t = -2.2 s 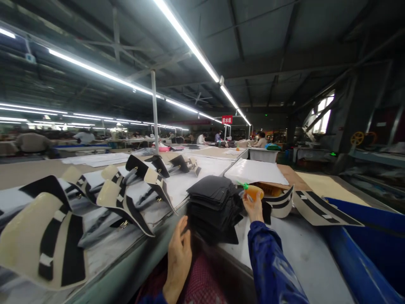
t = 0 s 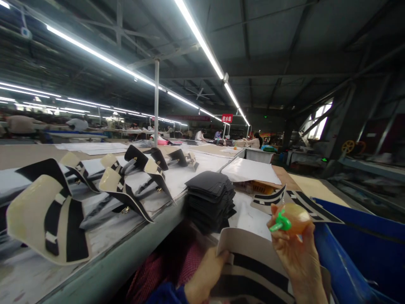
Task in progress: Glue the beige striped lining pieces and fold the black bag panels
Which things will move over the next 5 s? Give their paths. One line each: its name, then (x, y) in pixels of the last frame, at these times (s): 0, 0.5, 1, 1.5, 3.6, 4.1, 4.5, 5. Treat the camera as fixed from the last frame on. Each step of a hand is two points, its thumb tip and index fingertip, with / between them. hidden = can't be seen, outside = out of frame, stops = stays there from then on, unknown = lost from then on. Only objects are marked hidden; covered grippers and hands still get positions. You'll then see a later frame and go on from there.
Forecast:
orange glue bottle with green nozzle: (293, 220) (274, 243) (290, 248) hidden (267, 234) (263, 237) (279, 227) (284, 237)
black bag panel with beige striped lining: (259, 269) (242, 284) (244, 263) (251, 262) (236, 252) (232, 253) (234, 257) (236, 257)
left hand: (231, 249)/(237, 256) (224, 259)/(226, 265) (230, 258)/(227, 247) (235, 261)/(230, 252) (218, 248)/(215, 239) (216, 248)/(212, 246) (213, 250)/(210, 244) (211, 252)/(207, 246)
right hand: (306, 222)/(283, 207) (280, 239)/(271, 234) (292, 259)/(290, 231) unknown

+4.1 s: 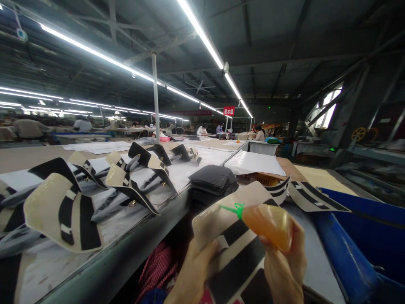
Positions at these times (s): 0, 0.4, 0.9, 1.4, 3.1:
orange glue bottle with green nozzle: (266, 225) (282, 215) (287, 224) (306, 218) (317, 224)
black bag panel with beige striped lining: (235, 241) (238, 244) (241, 244) (245, 243) (244, 246)
right hand: (260, 226)/(281, 215) (262, 218)/(297, 214) (275, 223)/(306, 217) (284, 217)/(323, 217) (296, 219)/(335, 221)

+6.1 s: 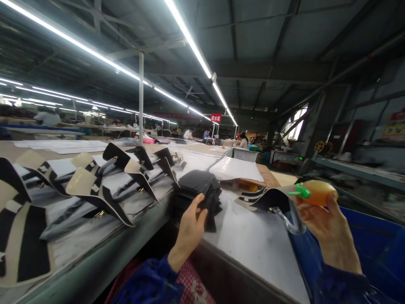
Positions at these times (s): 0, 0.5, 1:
orange glue bottle with green nozzle: (316, 193) (283, 214) (282, 242)
black bag panel with beige striped lining: (278, 200) (226, 222) (238, 246)
left hand: (204, 209)/(203, 194) (228, 209)/(226, 214) (219, 199)/(221, 208)
right hand: (324, 189)/(308, 185) (298, 217)/(274, 201) (303, 248)/(264, 220)

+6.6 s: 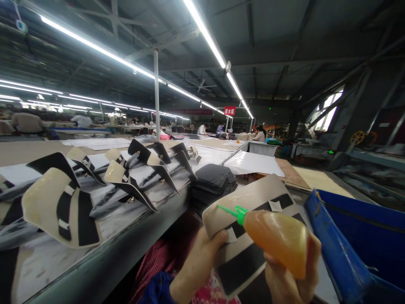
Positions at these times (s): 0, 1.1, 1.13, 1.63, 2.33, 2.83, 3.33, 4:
orange glue bottle with green nozzle: (275, 237) (297, 226) (302, 225) (305, 226) (314, 224) (333, 223) (337, 224) (310, 231)
black bag panel with beige striped lining: (250, 232) (248, 235) (248, 235) (249, 238) (250, 239) (253, 239) (254, 242) (250, 239)
left hand: (232, 228)/(233, 221) (228, 229)/(227, 222) (228, 229)/(227, 222) (228, 230)/(226, 228) (228, 232)/(227, 231) (228, 231)/(228, 230) (224, 232)/(223, 231) (226, 230)/(226, 228)
right hand: (262, 236)/(291, 223) (279, 225)/(313, 220) (279, 224)/(316, 222) (283, 219)/(324, 218) (294, 221)/(333, 218) (303, 223)/(354, 226) (308, 217)/(356, 223) (289, 229)/(326, 226)

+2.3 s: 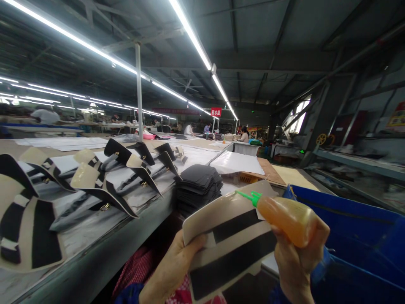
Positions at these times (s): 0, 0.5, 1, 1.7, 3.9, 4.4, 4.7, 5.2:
orange glue bottle with green nozzle: (286, 219) (301, 217) (304, 217) (282, 226) (257, 192) (292, 193) (284, 224) (279, 216)
black bag panel with beige striped lining: (230, 239) (233, 239) (234, 241) (230, 240) (203, 167) stops
black bag panel with beige striped lining: hidden hidden hidden hidden (257, 187) (257, 201) (255, 244) (240, 235)
left hand: (209, 234)/(209, 234) (209, 233)/(210, 232) (206, 234)/(205, 234) (208, 233)/(208, 230) (207, 172)/(205, 168) (207, 189)/(199, 177) (245, 215)/(245, 184) (212, 220)/(212, 216)
right hand: (270, 218)/(301, 212) (277, 218)/(316, 218) (281, 213)/(318, 215) (265, 225)/(295, 219) (261, 186)/(259, 186) (292, 188)/(285, 187) (288, 215)/(275, 209) (287, 217)/(271, 207)

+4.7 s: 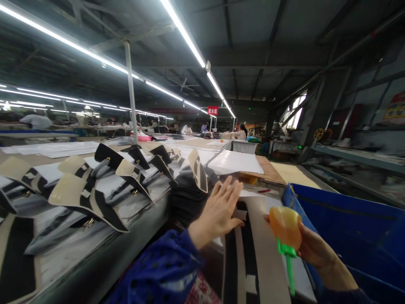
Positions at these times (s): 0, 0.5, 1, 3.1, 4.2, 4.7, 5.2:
orange glue bottle with green nozzle: (285, 229) (280, 222) (252, 228) hidden (255, 245) (264, 240) (266, 239)
black bag panel with beige striped lining: (254, 252) (239, 244) (231, 257) (238, 249) (223, 252) (214, 266) (213, 268)
left hand: (243, 224)/(242, 189) (208, 228)/(208, 223) (221, 237)/(220, 234) (211, 250)/(215, 242) (198, 249)/(200, 239) (187, 258)/(186, 247) (178, 265)/(177, 257)
right hand: (289, 220)/(275, 212) (288, 224)/(270, 211) (258, 228)/(250, 222) unknown

